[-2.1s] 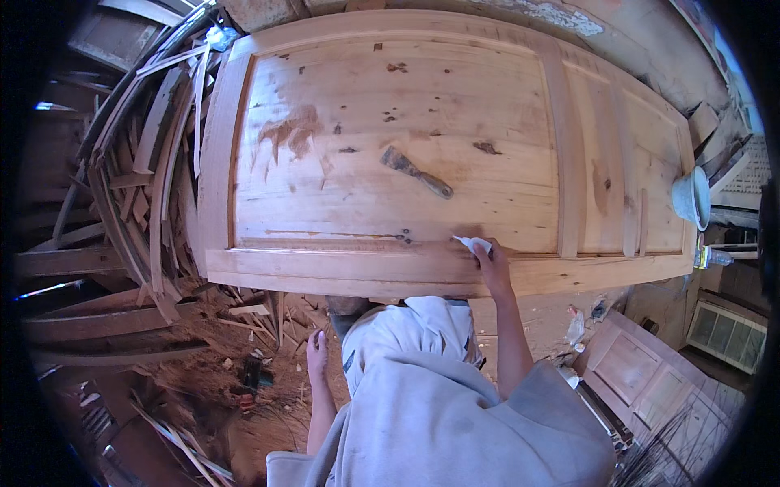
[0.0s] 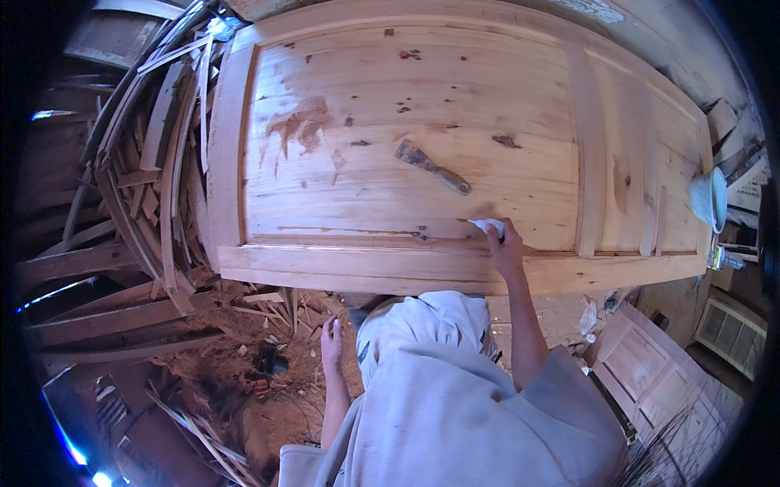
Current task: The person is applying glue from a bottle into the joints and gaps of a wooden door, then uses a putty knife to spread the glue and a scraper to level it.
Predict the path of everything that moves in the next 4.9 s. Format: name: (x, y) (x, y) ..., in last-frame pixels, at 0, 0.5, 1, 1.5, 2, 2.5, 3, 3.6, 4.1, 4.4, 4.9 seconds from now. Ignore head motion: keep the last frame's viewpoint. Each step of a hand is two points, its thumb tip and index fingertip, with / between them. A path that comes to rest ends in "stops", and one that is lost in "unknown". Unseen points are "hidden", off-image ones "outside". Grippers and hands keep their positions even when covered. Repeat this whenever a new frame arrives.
small white glue bottle: (489, 226) (514, 229) (534, 232) (553, 235) (568, 238) (574, 237) (577, 240) (515, 236) (535, 229) (514, 233) (393, 266)
left hand: (337, 320)/(337, 317) (335, 317)/(334, 313) (336, 315)/(335, 311) (335, 311)/(333, 307) (334, 309)/(333, 306) (335, 309)/(332, 305) (335, 308)/(332, 303) (332, 312)/(330, 307) (334, 315)/(333, 309) (342, 315)/(340, 311) (384, 291)/(373, 268)
right hand: (489, 225)/(495, 224) (515, 226)/(519, 229) (536, 230)/(538, 232) (553, 233)/(557, 235) (568, 234)/(570, 238) (577, 236)/(580, 238) (578, 242)/(575, 246) (517, 239)/(514, 241) (540, 230)/(534, 232) (520, 238)/(514, 234) (403, 273)/(394, 269)

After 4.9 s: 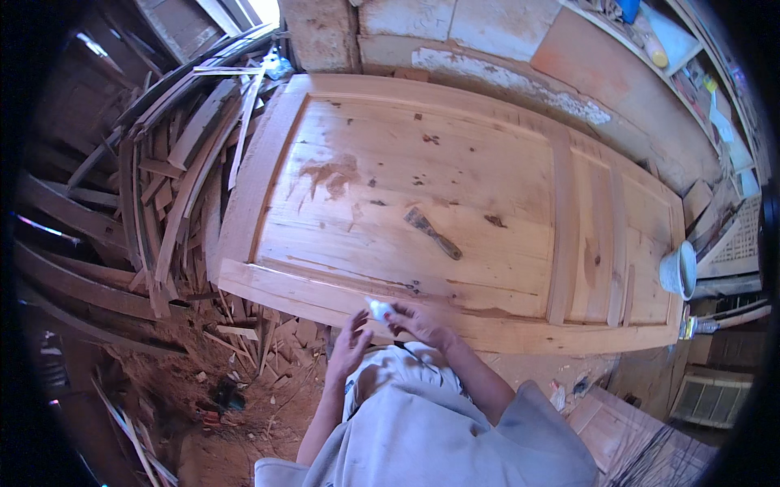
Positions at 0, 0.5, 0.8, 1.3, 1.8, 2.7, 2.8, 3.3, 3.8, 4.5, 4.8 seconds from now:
small white glue bottle: (381, 310) (338, 345) (287, 374) (254, 365) (253, 377) (291, 378) (312, 380) (360, 396) (355, 382) (373, 328) (454, 295)
metal putty knife with wooden handle: (433, 233) (433, 233) (433, 230) (366, 228) (355, 185) (447, 282) (473, 289) (505, 300) (518, 300) (494, 301) (466, 296)
left hand: (370, 331)/(362, 311) (350, 340)/(351, 329) (290, 365)/(291, 358) (255, 355)/(259, 349) (251, 366)/(255, 362) (290, 368)/(294, 365) (314, 371)/(316, 367) (362, 386)/(362, 385) (357, 371)/(357, 370) (384, 319)/(387, 321) (469, 291)/(456, 297)
right hand: (389, 317)/(382, 314) (402, 294)/(407, 279) (444, 248)/(449, 232) (373, 243)/(374, 228) (356, 192)/(356, 178) (450, 301)/(455, 283) (473, 307)/(478, 289) (500, 311)/(504, 294) (516, 319)/(519, 302) (494, 306)/(493, 299) (465, 306)/(467, 298)

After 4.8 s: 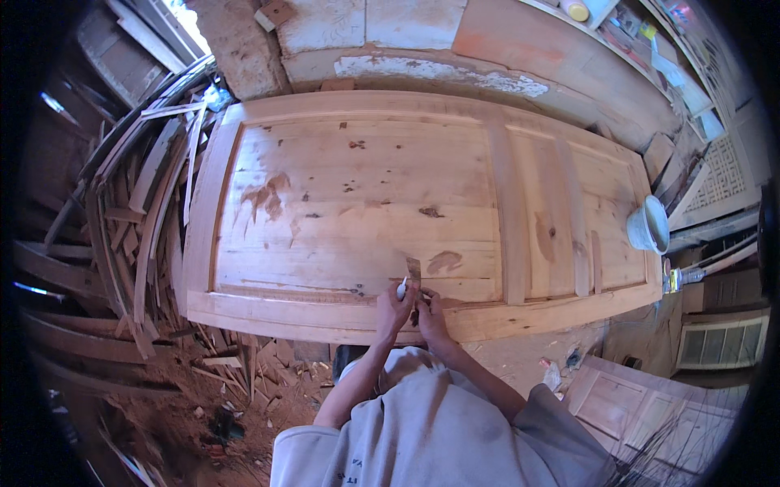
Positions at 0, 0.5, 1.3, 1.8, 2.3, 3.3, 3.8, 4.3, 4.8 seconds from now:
small white glue bottle: (402, 290) (379, 289) (378, 292) (371, 291) (366, 295) (368, 296) (364, 297) (373, 292) (375, 295)
metal putty knife with wooden handle: (414, 290) (391, 290) (390, 286) (383, 286) (377, 287) (381, 289) (377, 289) (385, 288) (388, 288)
left hand: (416, 284)/(406, 291) (392, 286)/(387, 292) (389, 285)/(386, 293) (383, 283)/(380, 291) (378, 285)/(377, 294) (380, 287)/(378, 295) (377, 288)/(377, 297) (385, 283)/(384, 292) (387, 285)/(383, 294)
right hand: (416, 299)/(418, 291) (432, 289)/(442, 267) (433, 286)/(454, 257) (438, 285)/(454, 255) (433, 281)/(453, 253) unknown

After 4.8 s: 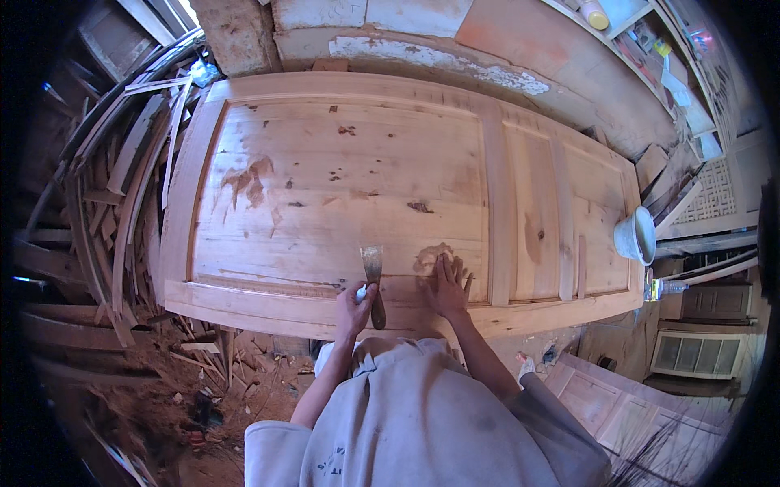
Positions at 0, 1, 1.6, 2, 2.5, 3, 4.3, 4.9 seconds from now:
right hand: (421, 284)/(441, 256) (425, 305)/(439, 271) (430, 291)/(448, 260) (427, 283)/(446, 255) (420, 279)/(441, 250) (435, 274)/(456, 244) (416, 271)/(441, 241) unknown

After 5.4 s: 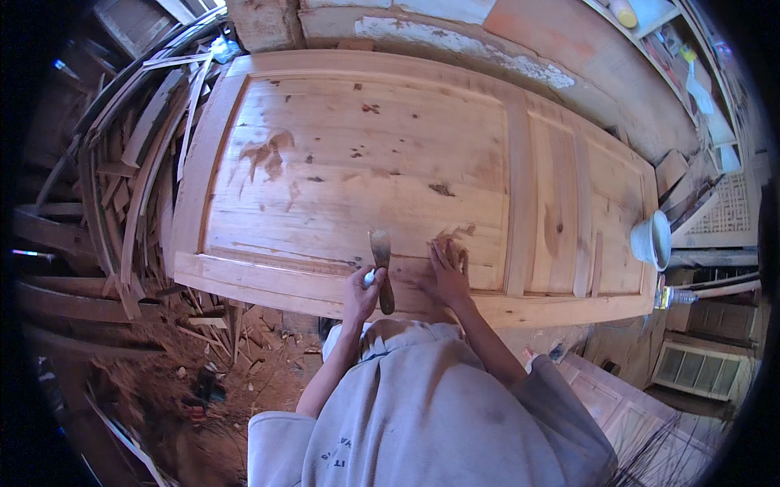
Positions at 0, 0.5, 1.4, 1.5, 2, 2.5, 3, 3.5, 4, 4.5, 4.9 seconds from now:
small white glue bottle: (369, 278) (371, 276) (370, 278) (367, 277) (364, 276) (383, 272) (410, 282) (324, 303) (319, 299) stops
metal putty knife with wooden handle: (383, 272) (384, 269) (383, 271) (381, 270) (378, 269) (396, 267) (491, 267) (469, 258) (496, 239) (471, 236) (496, 242)
left hand: (386, 268)/(383, 274) (386, 267)/(382, 272) (385, 268)/(382, 274) (383, 269)/(381, 274) (378, 269)/(377, 276) (395, 267)/(391, 271) (421, 279)/(419, 276) (332, 288)/(340, 289) (327, 286)/(335, 287) stops
right hand: (423, 280)/(438, 244) (427, 279)/(444, 246) (426, 269)/(442, 238) (424, 267)/(442, 236) (418, 269)/(440, 235) (420, 281)/(439, 246) (491, 278)/(494, 273) (470, 260)/(474, 253) (495, 242)/(507, 246) (467, 239)/(478, 238) (496, 245)/(508, 248)

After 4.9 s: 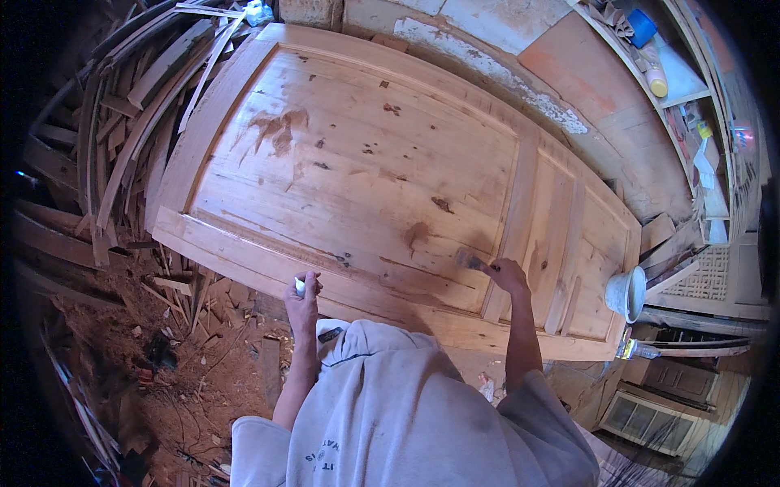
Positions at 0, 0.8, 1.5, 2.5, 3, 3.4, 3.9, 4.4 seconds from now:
small white glue bottle: (300, 286) (299, 285) (311, 282) (370, 284) (450, 278) (459, 271) stops
metal putty knife with wooden handle: (480, 265) (461, 277) (468, 262) (356, 266) (309, 274) (285, 282) (293, 282) (294, 284)
left hand: (311, 272)/(317, 276) (309, 272)/(316, 274) (324, 271)/(330, 272) (375, 270)/(387, 273) (328, 268)/(330, 267) (297, 269)/(304, 270) (303, 270)/(310, 270) (304, 272)/(311, 271)
right hand: (480, 268)/(490, 273) (459, 279)/(472, 283) (464, 269)/(471, 273) (376, 298)/(379, 283) (450, 283)/(447, 280) (460, 273)/(460, 275) stops

